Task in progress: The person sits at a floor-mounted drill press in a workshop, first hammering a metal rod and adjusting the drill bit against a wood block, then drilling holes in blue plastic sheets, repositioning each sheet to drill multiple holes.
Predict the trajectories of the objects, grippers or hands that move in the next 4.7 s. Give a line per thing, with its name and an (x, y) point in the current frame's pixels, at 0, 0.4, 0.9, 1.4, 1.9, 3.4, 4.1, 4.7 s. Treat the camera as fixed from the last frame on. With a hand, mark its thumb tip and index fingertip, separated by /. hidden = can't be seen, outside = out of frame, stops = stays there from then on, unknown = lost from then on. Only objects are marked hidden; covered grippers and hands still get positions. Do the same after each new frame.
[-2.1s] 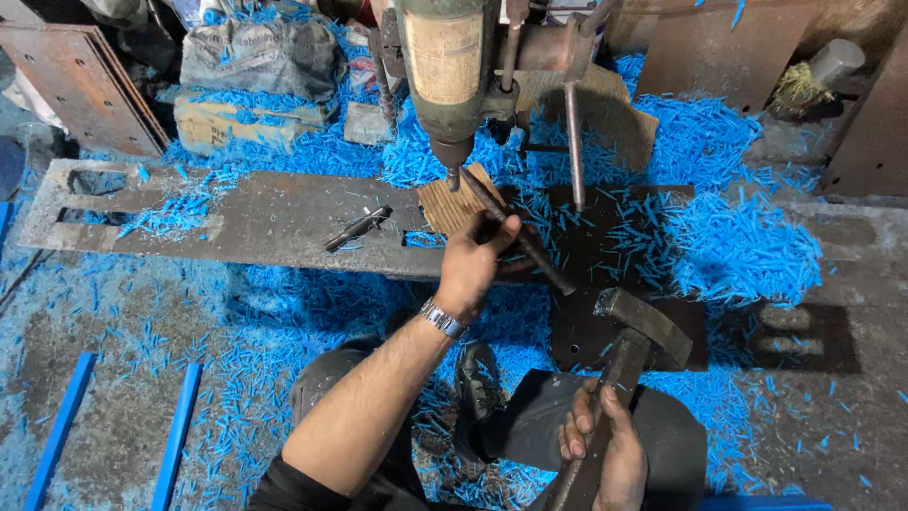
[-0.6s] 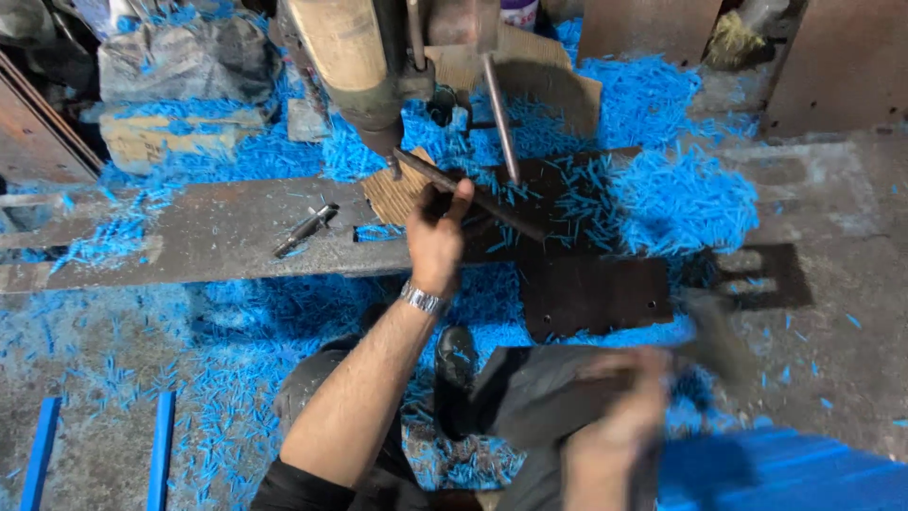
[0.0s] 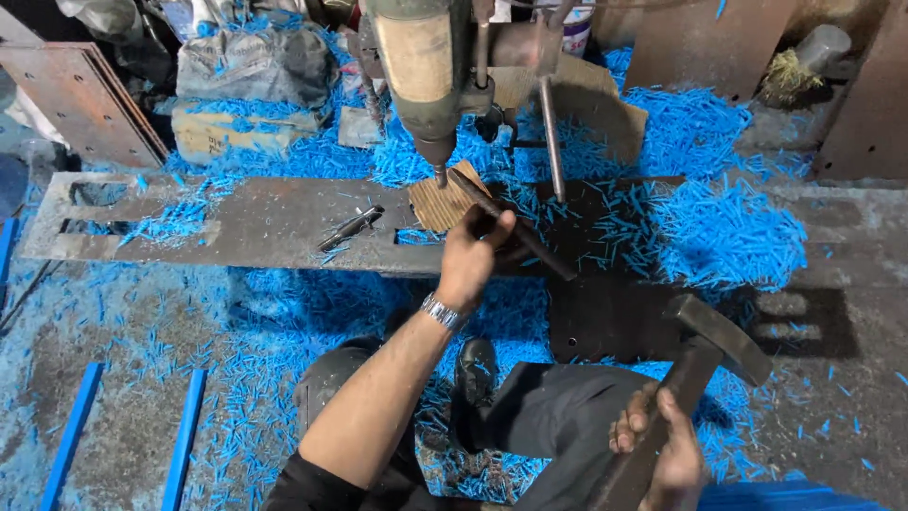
hammer with dark handle: (688, 380) (679, 389) (586, 340) (632, 367) (735, 397) (513, 382) (530, 413) (517, 359)
dark metal rod: (512, 224) (504, 218) (502, 219) (492, 227) (507, 216) (420, 251) (544, 259) (539, 251)
left hand: (509, 215)/(502, 215) (501, 206)/(503, 200) (488, 196)/(488, 193) (496, 217)/(495, 208) (508, 205)/(507, 196) (446, 247)/(444, 229) (557, 259)/(567, 234) (424, 236)/(411, 218)
right hand: (670, 398)/(649, 407) (669, 404)/(643, 397) (597, 360)/(580, 369) (621, 390)/(599, 389) (715, 406)/(686, 395) (502, 398)/(510, 403) (515, 414)/(522, 410) (500, 368)/(522, 365)

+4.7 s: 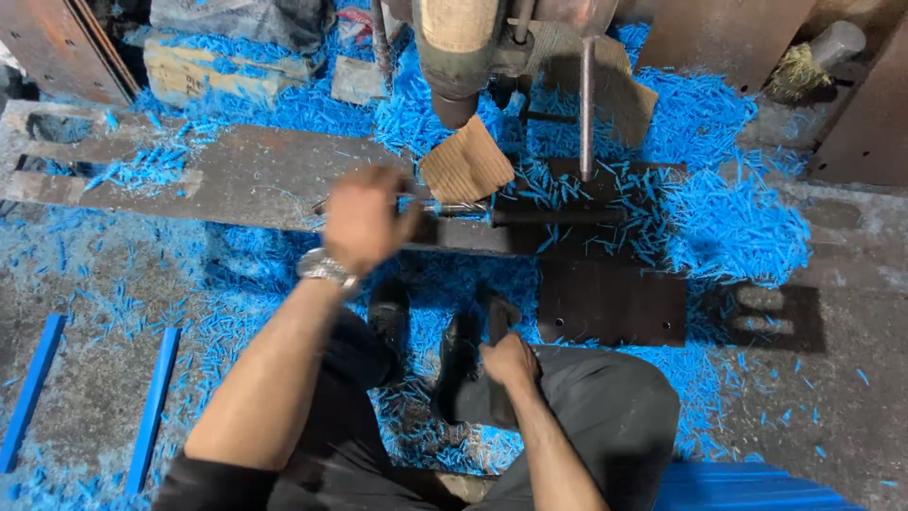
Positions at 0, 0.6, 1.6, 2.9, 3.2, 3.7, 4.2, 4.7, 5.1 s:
thick black drill bit: (335, 189) (339, 187) (431, 238) (422, 166) (421, 167) (416, 170) (416, 169) (413, 167) hidden
drill press chuck: (454, 108) (454, 108) (454, 108) (439, 132) (421, 132) (436, 130) (448, 139) (422, 141) (424, 141)
left hand: (415, 206)/(402, 185) (343, 198)/(320, 188) (466, 245)/(444, 234) (470, 174)/(466, 151) (471, 174)/(467, 152) (475, 175)/(469, 156) (476, 171)/(469, 146) (481, 162)/(464, 142) (480, 165)/(462, 147)
right hand: (481, 348)/(504, 346) (465, 358)/(488, 345) (494, 278)/(470, 266) (501, 155)/(504, 131) (464, 149)/(479, 102) (461, 145)/(496, 100) (459, 144)/(489, 98) (477, 156)/(496, 107) (471, 160)/(489, 125)

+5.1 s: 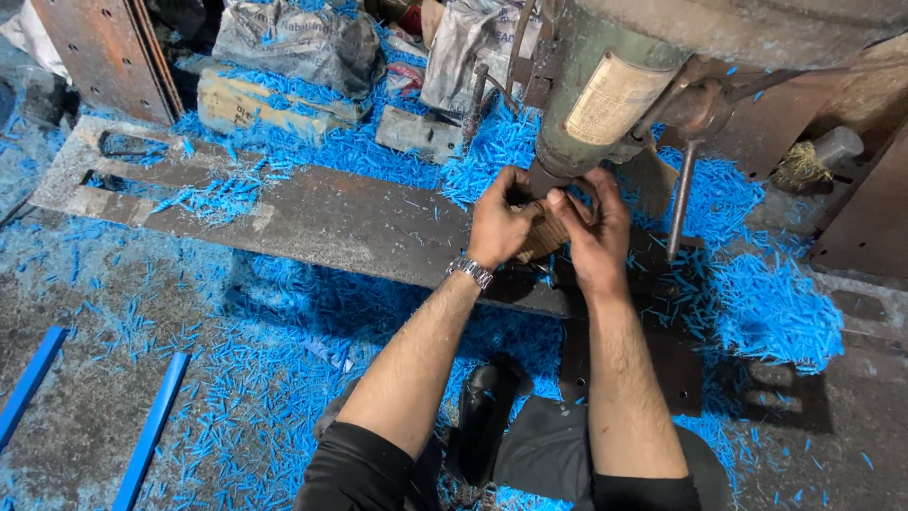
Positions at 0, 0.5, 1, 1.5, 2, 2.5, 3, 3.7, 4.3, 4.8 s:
left hand: (543, 203)/(528, 186) (542, 203)/(528, 183) (550, 208)/(533, 174) (549, 203)/(533, 172) (554, 201)/(534, 174) (559, 195)/(539, 165) (557, 194)/(539, 169) (561, 193)/(541, 163) (558, 195)/(540, 164) (560, 199)/(547, 168)
right hand: (549, 199)/(568, 170) (553, 195)/(572, 170) (549, 194)/(570, 169) (563, 202)/(576, 180) (565, 178)/(557, 164) (587, 169)/(580, 140) (579, 149)/(549, 139) (588, 168)/(567, 142) (585, 169)/(575, 141) (577, 179)/(555, 145)

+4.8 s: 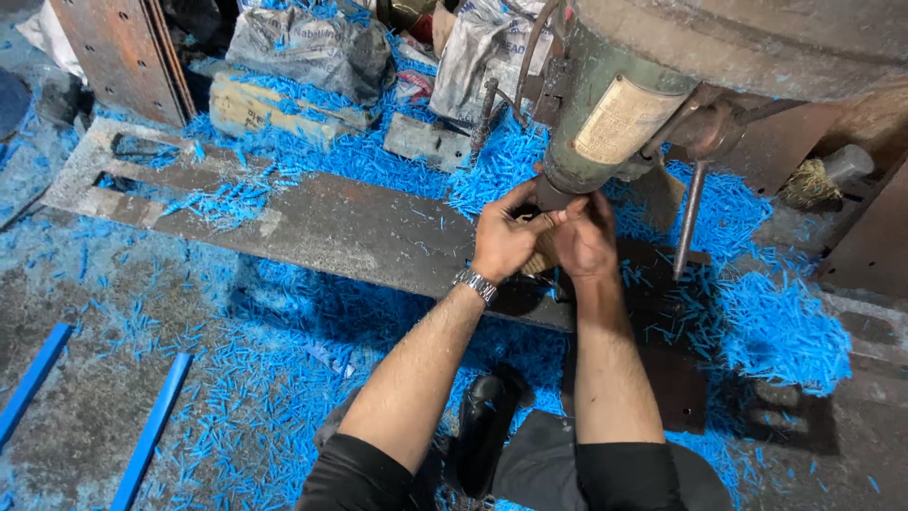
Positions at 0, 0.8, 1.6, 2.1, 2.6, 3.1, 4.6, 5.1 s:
left hand: (565, 217)/(552, 185) (571, 217)/(556, 186) (568, 221)/(554, 188) (562, 220)/(547, 190) (561, 222)/(548, 189) (559, 219)/(544, 189) (557, 222)/(545, 184) (550, 206)/(562, 189)
right hand: (583, 198)/(561, 163) (584, 201)/(575, 169) (587, 167)/(558, 157) (589, 193)/(559, 169) (594, 184)/(564, 169) (587, 210)/(585, 171) (546, 205)/(558, 171) (514, 190)/(524, 170)

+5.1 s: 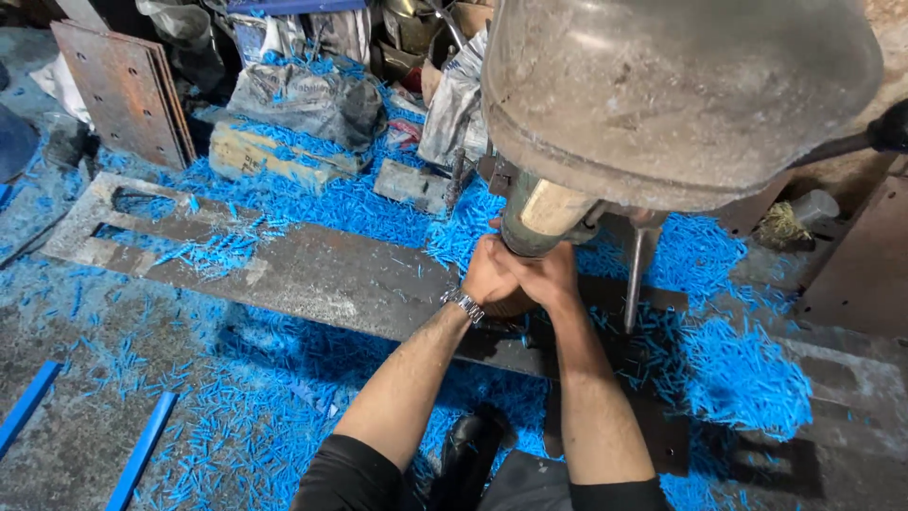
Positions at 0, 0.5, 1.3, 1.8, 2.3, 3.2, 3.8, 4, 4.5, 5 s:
hammer with dark handle: hidden hidden hidden (519, 433) outside (708, 491) (670, 488) (641, 474) outside (621, 459)
dark metal rod: hidden hidden (615, 331) (615, 319) (621, 331) (583, 311) (579, 302) (574, 297) (587, 293) (593, 299)
drill press chuck: (519, 250) (555, 236) stops
left hand: (529, 256)/(540, 240) (536, 278)/(526, 242) (557, 328)/(548, 306) (611, 335)/(609, 314) (618, 335)/(609, 319) (573, 290)/(576, 294) (567, 282)/(568, 285) (562, 277)/(562, 280) (569, 275)/(571, 280) (573, 280)/(576, 285)
right hand: (494, 245)/(503, 226) (522, 281)/(550, 242) (484, 426)/(491, 426) (517, 442)/(508, 450) outside (686, 498)/(668, 486) (649, 496)/(631, 483) (624, 478)/(604, 469) outside (612, 467)/(592, 470)

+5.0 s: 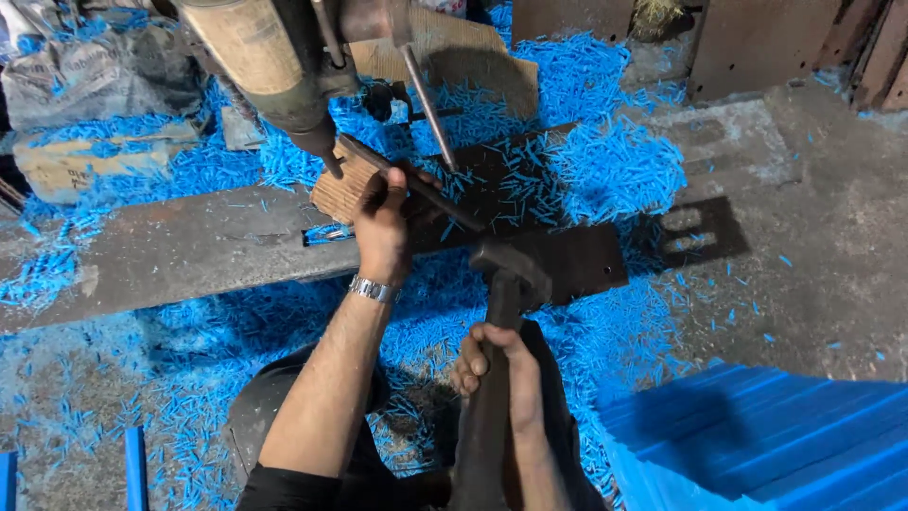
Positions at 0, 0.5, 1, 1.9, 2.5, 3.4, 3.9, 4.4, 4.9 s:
hammer with dark handle: (501, 319) (601, 352) (514, 325) (510, 299) (597, 340) (683, 384) (549, 335) (592, 355) (499, 323)
right hand: (494, 329)/(479, 340) (606, 325)/(593, 335) (517, 311)/(501, 316) (522, 309)/(502, 318) (600, 326)/(588, 334) (710, 372)/(680, 366) (549, 337)/(532, 345) (597, 334)/(585, 341) (498, 316)/(485, 327)

